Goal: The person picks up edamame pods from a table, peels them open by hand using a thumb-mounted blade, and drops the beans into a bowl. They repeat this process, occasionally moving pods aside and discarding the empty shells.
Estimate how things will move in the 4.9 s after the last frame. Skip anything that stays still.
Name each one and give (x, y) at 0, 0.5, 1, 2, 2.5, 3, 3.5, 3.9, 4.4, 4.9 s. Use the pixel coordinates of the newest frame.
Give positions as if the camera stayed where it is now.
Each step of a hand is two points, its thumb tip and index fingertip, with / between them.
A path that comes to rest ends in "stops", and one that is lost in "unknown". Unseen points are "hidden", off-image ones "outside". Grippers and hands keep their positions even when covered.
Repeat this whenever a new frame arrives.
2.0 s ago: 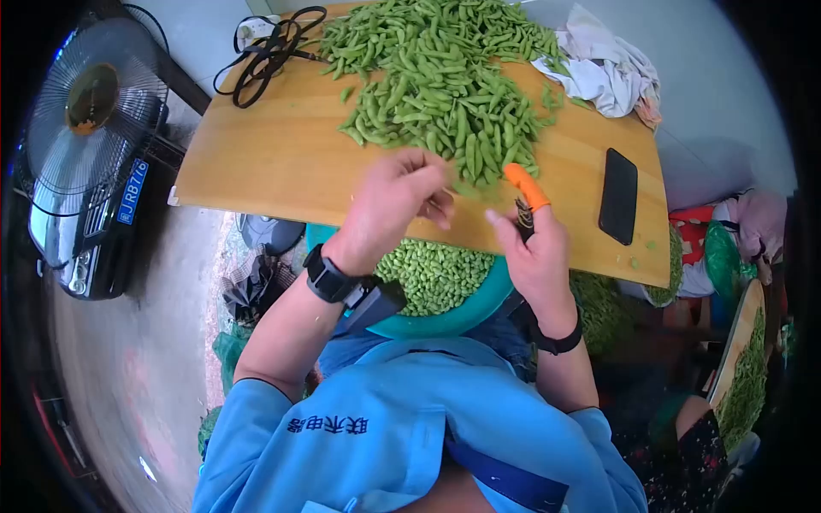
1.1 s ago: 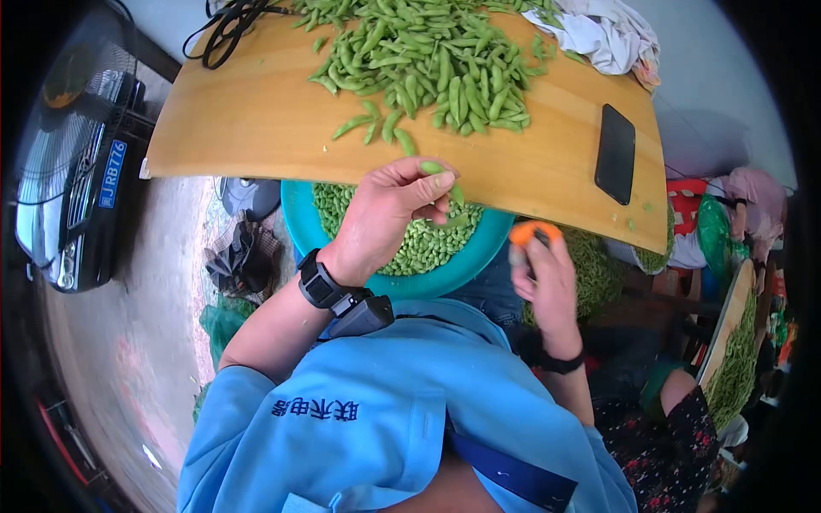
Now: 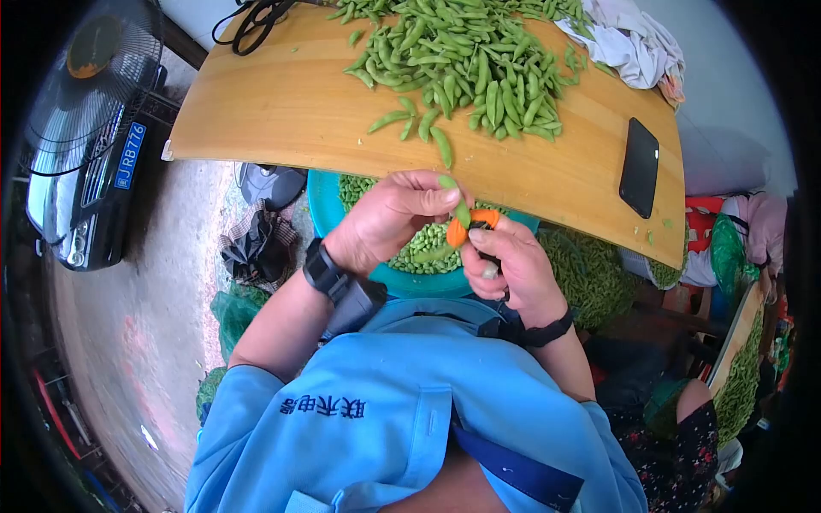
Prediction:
green edamame pod: (457, 201) (452, 195) (445, 192) (444, 199) (461, 198) (459, 205) (444, 184) (495, 170) (482, 192) hidden
green edamame pod: (434, 254) hidden hidden hidden hidden hidden hidden hidden hidden (460, 201)
small dark blade tool: (484, 235) (490, 228) (481, 204) (487, 208) (492, 208) (498, 206) (472, 212) (515, 212) (504, 224) (512, 246)
left hand: (452, 190)/(463, 197) (476, 209)/(463, 207) (442, 175)/(440, 194) (453, 202)/(450, 211) (458, 174)/(464, 188) (449, 190)/(461, 194) (441, 183)/(458, 175) (439, 205)/(450, 200) (448, 190)/(467, 203) (470, 202)/(475, 208)
right hand: (480, 232)/(466, 241) (482, 224)/(473, 229) (463, 205)/(460, 209) (459, 216)/(461, 221) (468, 202)/(474, 198) (470, 203)/(470, 210) (457, 203)/(464, 190) (510, 181)/(504, 187) (496, 203)/(477, 207) (490, 235)/(502, 206)

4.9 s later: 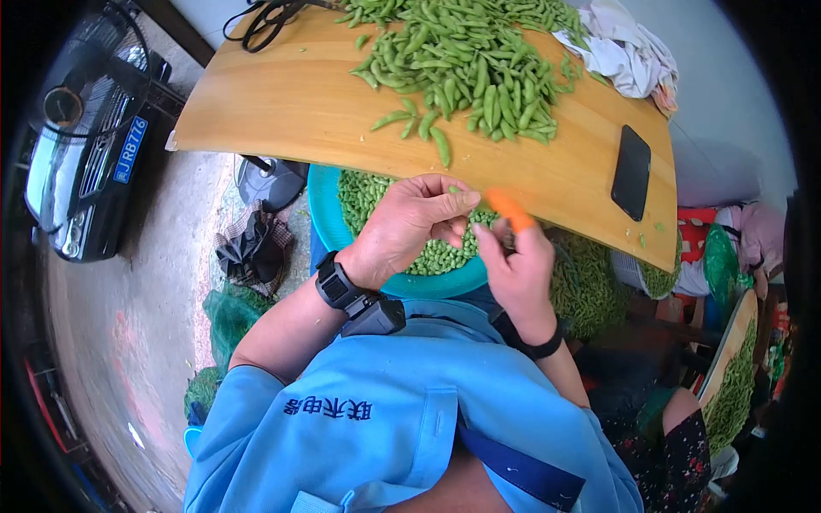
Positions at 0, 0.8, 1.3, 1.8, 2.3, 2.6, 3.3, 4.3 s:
green edamame pod: (457, 194) (448, 179) (449, 191) (458, 182) (455, 190) (451, 190) (451, 198) (461, 210)
small dark blade tool: (507, 237) (469, 211) (477, 220) (495, 213) (476, 216) (471, 215) (477, 217) (481, 209)
left hand: (467, 194)/(471, 201) (444, 175)/(452, 179) (449, 184)/(457, 190) (444, 169)/(456, 176) (454, 188)/(460, 185) (454, 190)/(460, 188) (468, 199)/(460, 205) (456, 199)/(459, 200)
right hand: (485, 227)/(497, 199) (470, 207)/(456, 191) (479, 208)/(466, 208) (493, 210)/(477, 193) (476, 210)/(463, 189) (465, 213)/(454, 199) (468, 218)/(471, 216) (470, 215)/(465, 226)

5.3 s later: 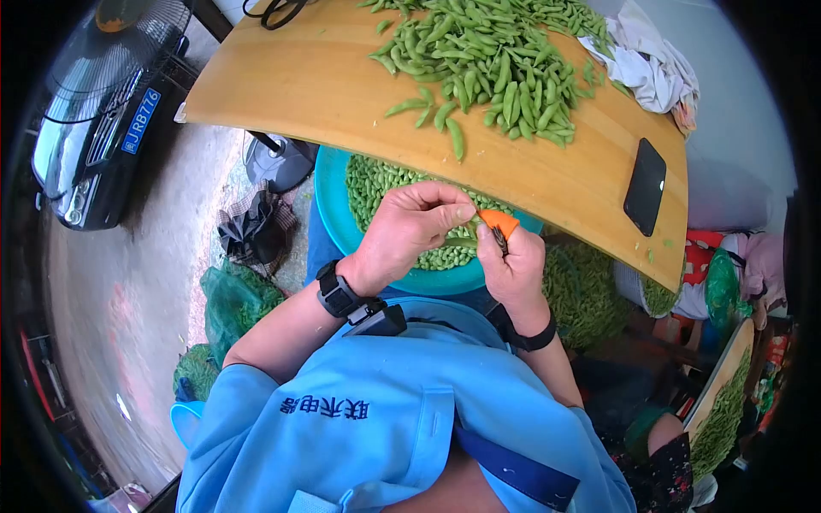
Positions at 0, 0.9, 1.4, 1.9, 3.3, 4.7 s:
green edamame pod: (473, 223) (455, 219) hidden hidden hidden hidden
long green edamame pod: (455, 139) (455, 139) (462, 147) (471, 158) (463, 172) (478, 185)
small dark blade tool: (499, 239) (484, 237) (492, 222) (500, 206) hidden (503, 190)
left hand: (463, 207)/(471, 205) (441, 211)/(455, 208) (467, 131)/(442, 129) (466, 147)/(471, 149) (482, 174)/(475, 184) (477, 170)/(471, 182)
right hand: (482, 228)/(481, 226) (464, 230)/(469, 231) (582, 305)/(591, 308) (505, 208)/(497, 171) (478, 200)/(485, 197) (483, 188)/(485, 195)

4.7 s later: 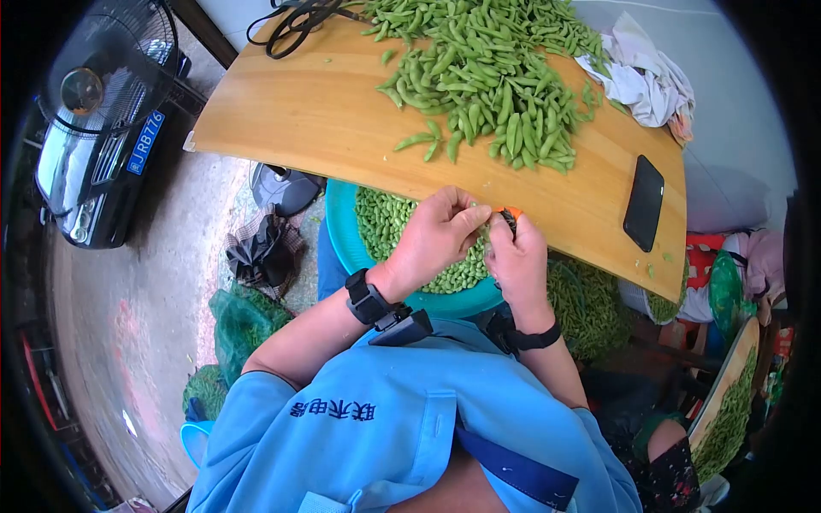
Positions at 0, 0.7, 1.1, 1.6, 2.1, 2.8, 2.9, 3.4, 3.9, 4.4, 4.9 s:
long green edamame pod: (485, 218) (464, 212) (549, 280) hidden hidden hidden hidden hidden hidden hidden hidden
short green edamame pod: (432, 150) (432, 150) (432, 150) (432, 160) (456, 190) (462, 204) (461, 205) (459, 208) (463, 224) (470, 211) (471, 214)
small dark blade tool: (508, 222) (496, 222) (574, 287) (536, 261) (490, 210) (476, 219) (477, 217) (471, 222) (480, 243) (494, 225) (498, 224)
left hand: (484, 206)/(479, 217) (455, 219)/(474, 210) (452, 207)/(447, 196) (429, 169)/(428, 163) (443, 178)/(450, 183) (459, 197)/(460, 198) (464, 202)/(464, 201) (456, 201)/(458, 199) (453, 205)/(460, 214) (461, 199)/(470, 201) (462, 205)/(474, 203)
right hand: (489, 221)/(491, 227) (472, 219)/(473, 217) (554, 283)/(557, 277) (519, 262)/(519, 236) (479, 204)/(472, 192) (470, 222)/(459, 207) (469, 221)/(458, 208) (468, 224)/(454, 217) (474, 230)/(460, 239) (478, 225)/(475, 216) (481, 222)/(475, 223)

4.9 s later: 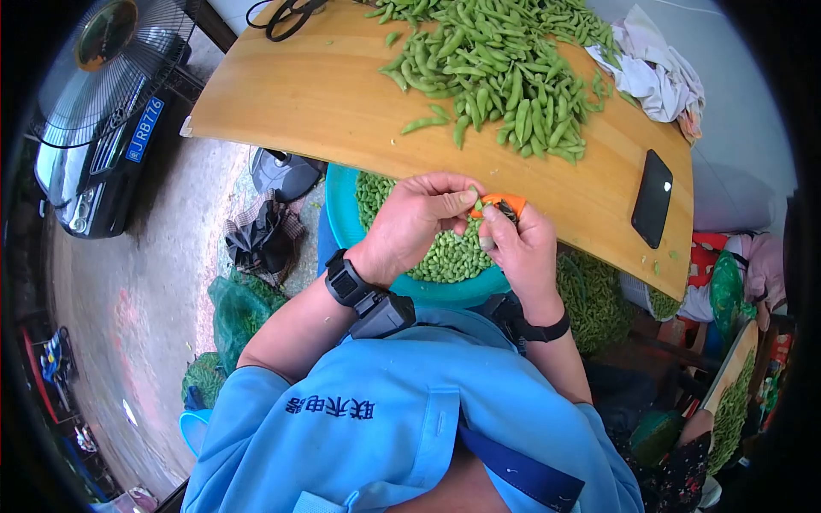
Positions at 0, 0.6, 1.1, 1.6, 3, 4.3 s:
short green edamame pod: (477, 203) (473, 208) (473, 202) (474, 196) (497, 209) (583, 296)
small dark blade tool: (507, 214) (504, 215) (512, 214) (506, 210) (516, 218) (602, 295)
left hand: (469, 193)/(482, 191) (468, 200)/(477, 201) (478, 208)/(482, 209) (459, 191)/(468, 181) (470, 205)/(478, 206) (584, 273)/(583, 270)
right hand: (489, 211)/(483, 212) (484, 213)/(478, 215) (489, 215)/(489, 218) (484, 202)/(477, 205) (490, 219)/(487, 213) (586, 284)/(581, 277)

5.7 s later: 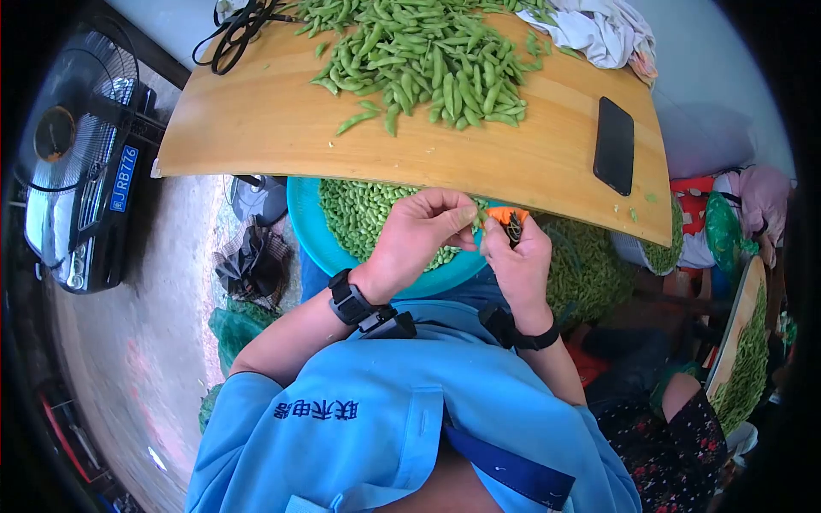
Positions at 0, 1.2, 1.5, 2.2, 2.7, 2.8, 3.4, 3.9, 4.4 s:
curved green edamame pod: (355, 121) (343, 116) (340, 115) (434, 163) (439, 171) (435, 178) (436, 161) (435, 165) (432, 178)
small dark blade tool: (513, 230) hidden hidden (467, 198) (459, 195) (460, 192) (465, 187) (466, 187) (463, 195)
left hand: (467, 210)/(475, 208) (350, 120)/(344, 110) (347, 126)/(348, 107) (425, 162)/(437, 153) (442, 175)/(446, 159) (448, 178)/(451, 167) (449, 167)/(451, 172) (460, 170)/(447, 180) (448, 186)/(444, 193)
right hand: (488, 222)/(487, 218) (571, 298)/(580, 290) (565, 283)/(564, 280) (465, 201)/(453, 171) (459, 193)/(453, 176) (459, 196)/(455, 178) (460, 189)/(460, 180) (459, 185)/(455, 183) (455, 197)/(450, 195)

